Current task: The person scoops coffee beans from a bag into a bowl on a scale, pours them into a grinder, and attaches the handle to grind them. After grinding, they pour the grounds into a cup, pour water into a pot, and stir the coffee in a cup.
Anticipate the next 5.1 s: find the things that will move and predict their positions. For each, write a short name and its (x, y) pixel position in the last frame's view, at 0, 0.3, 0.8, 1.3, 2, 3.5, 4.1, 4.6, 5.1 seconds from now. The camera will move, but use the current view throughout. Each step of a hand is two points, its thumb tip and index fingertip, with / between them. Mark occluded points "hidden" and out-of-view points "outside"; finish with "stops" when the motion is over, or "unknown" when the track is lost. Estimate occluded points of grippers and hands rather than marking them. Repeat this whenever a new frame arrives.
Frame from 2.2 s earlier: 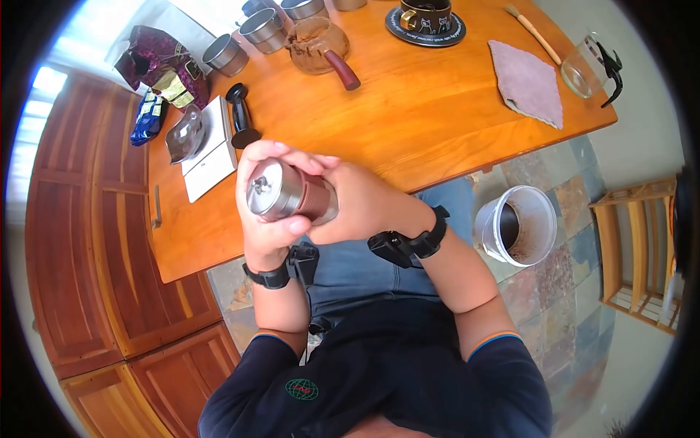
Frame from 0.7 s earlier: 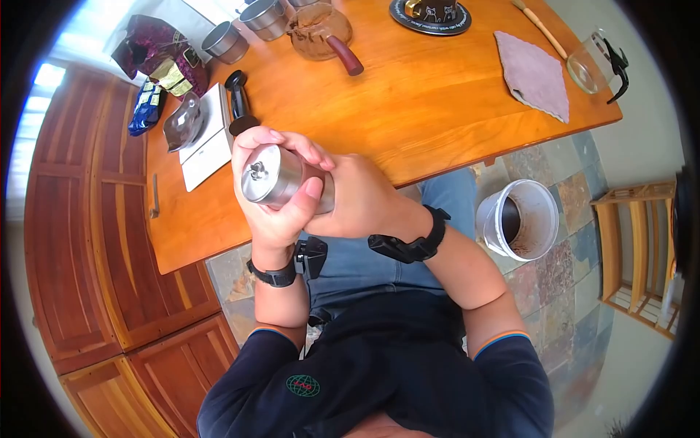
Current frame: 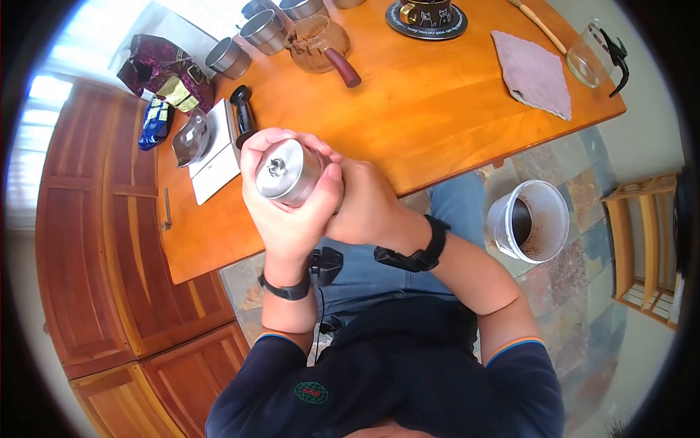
steel grinder body with brown grip: (294, 175) (283, 181) (281, 182) (280, 197) (264, 191) (284, 189) (276, 186) (235, 188) (231, 178)
steel grinder catch cup: (330, 194) (325, 201) (318, 202) (319, 211) (299, 201) (329, 204) (321, 199) (303, 204) (311, 192)
left hand: (335, 170)/(287, 134) (315, 173)/(272, 139) (309, 200)/(279, 142) (305, 200)/(269, 146) (282, 173)/(251, 153) (324, 213)/(289, 144) (303, 205)/(263, 144) (263, 175)/(217, 153) (220, 166)/(225, 154)
right hand: (297, 218)/(302, 173) (301, 220)/(304, 162) (303, 233)/(289, 197) (302, 228)/(298, 187) (285, 219)/(295, 178) (310, 239)/(288, 196) (290, 233)/(282, 185) (288, 229)/(290, 188) (286, 216)/(298, 183)

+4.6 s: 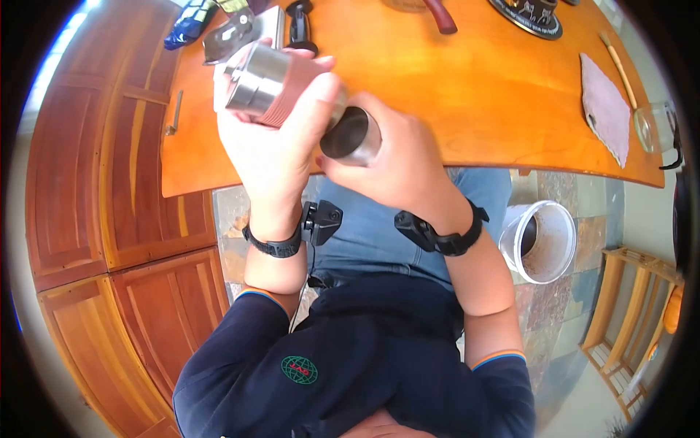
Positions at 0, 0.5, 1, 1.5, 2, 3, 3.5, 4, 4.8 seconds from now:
steel grinder body with brown grip: (282, 88) (270, 83) (260, 105) (222, 125) (222, 129) (216, 132) (214, 132) (212, 131) (220, 128)
steel grinder catch cup: (352, 137) (371, 125) (371, 132) (367, 148) (430, 72) outside outside outside (367, 120)
left hand: (331, 80)/(270, 41) (262, 64)/(271, 55) (223, 88)/(254, 82) (189, 117)/(215, 103) (199, 122)/(218, 103) (194, 125)/(225, 99) (196, 128)/(220, 101) (195, 127)/(219, 100) (205, 117)/(215, 102)
right hand: (324, 160)/(341, 114) (332, 143)/(358, 110) (334, 153)/(359, 114) (334, 176)/(344, 121) (395, 114)/(408, 41) outside outside outside (345, 144)/(365, 87)

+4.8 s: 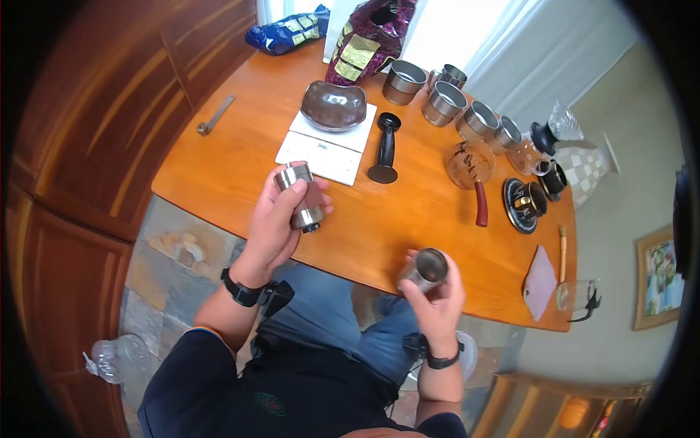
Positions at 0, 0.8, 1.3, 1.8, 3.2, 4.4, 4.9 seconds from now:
steel grinder body with brown grip: (300, 197) (373, 208) (386, 221) (380, 229) (415, 232) (273, 199) (243, 111)
steel grinder catch cup: (424, 270) (360, 231) (356, 237) (354, 237) (347, 232) (282, 219) (250, 138)
left hand: (297, 180)/(303, 166) (395, 217)/(383, 168) (404, 234)/(410, 193) (401, 245)/(399, 201) (432, 235)/(430, 232) (295, 186)/(288, 165) (258, 94)/(252, 82)
right hand: (404, 280)/(430, 246) (371, 258)/(402, 230) (376, 260)/(400, 232) (378, 259)/(403, 234) (382, 253)/(388, 240) (363, 262)/(384, 238) unknown

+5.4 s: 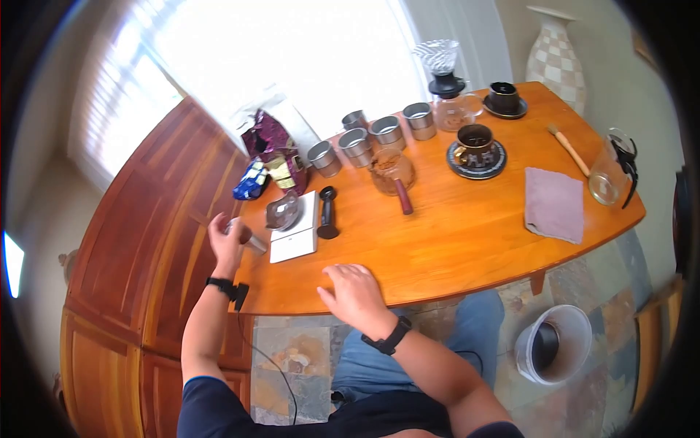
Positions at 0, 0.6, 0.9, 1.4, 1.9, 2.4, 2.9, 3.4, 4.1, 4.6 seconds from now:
glass pitcher with black handle: (612, 169) (612, 169) (612, 169) (612, 169) (612, 169) (610, 169) (605, 167) (552, 102) (416, 137) (415, 146)
left hand: (236, 220)/(224, 215) (283, 295)/(271, 306) (284, 307)/(272, 310) (286, 311)/(272, 312) (290, 308)/(279, 309) (290, 308)/(281, 309) (282, 294)/(271, 303) (263, 281)/(262, 297) stops
right hand: (322, 288)/(328, 274) (326, 279)/(327, 275) (375, 301)/(375, 301) (643, 205)/(659, 196) (644, 164)/(652, 168) (638, 171)/(634, 180) (637, 170)/(627, 185) (610, 102)/(601, 127) (423, 100)/(437, 115) (406, 115)/(425, 124)

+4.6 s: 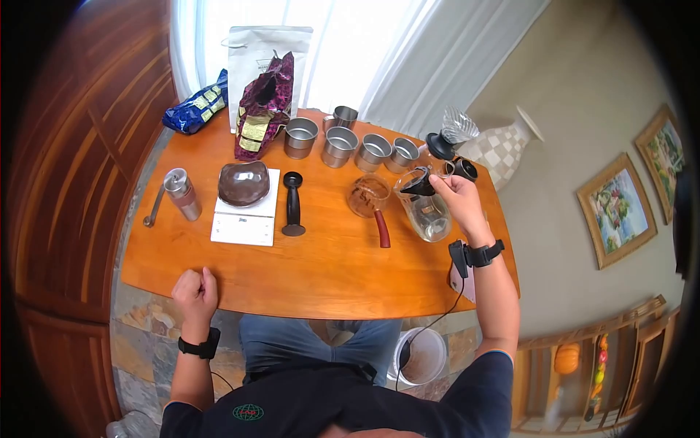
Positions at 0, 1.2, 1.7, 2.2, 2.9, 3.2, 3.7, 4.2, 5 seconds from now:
glass pitcher with black handle: (423, 204) (416, 203) (416, 203) (414, 203) (474, 225) (514, 269) stops
glass pot with red-brown handle: (369, 195) (369, 195) (369, 195) (369, 195) (369, 195) (369, 195) (369, 195) (369, 195) (378, 216)
right hand: (432, 178)/(439, 192) (408, 173)/(423, 188) (404, 173)/(419, 185) (402, 172)/(417, 180) (511, 226)/(501, 234) (538, 280)/(529, 279) (534, 281)/(527, 276) (492, 286)/(491, 286) (394, 258)/(383, 264)

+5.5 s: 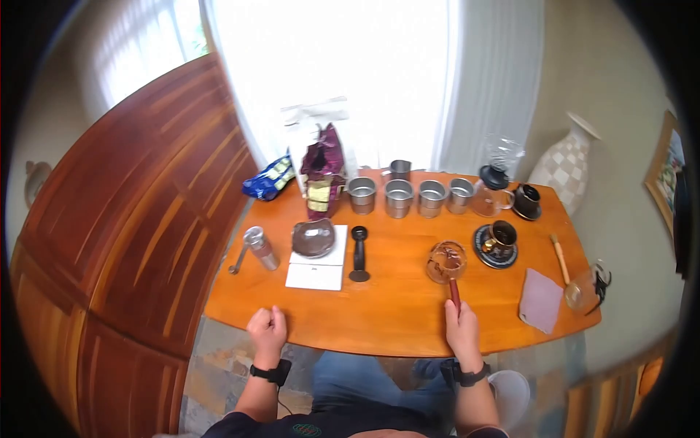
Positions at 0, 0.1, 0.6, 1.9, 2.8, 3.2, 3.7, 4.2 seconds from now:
glass pot with red-brown handle: (445, 262) (439, 266) (459, 271) (444, 287) (442, 280) (455, 273) (451, 271) (443, 271)
right hand: (451, 303)/(452, 306) (447, 307)/(450, 309) (462, 313)/(466, 313) (456, 328)/(461, 326) (455, 322)/(460, 319) (461, 316)/(465, 317) (454, 315)/(461, 316) (452, 314)/(459, 312)

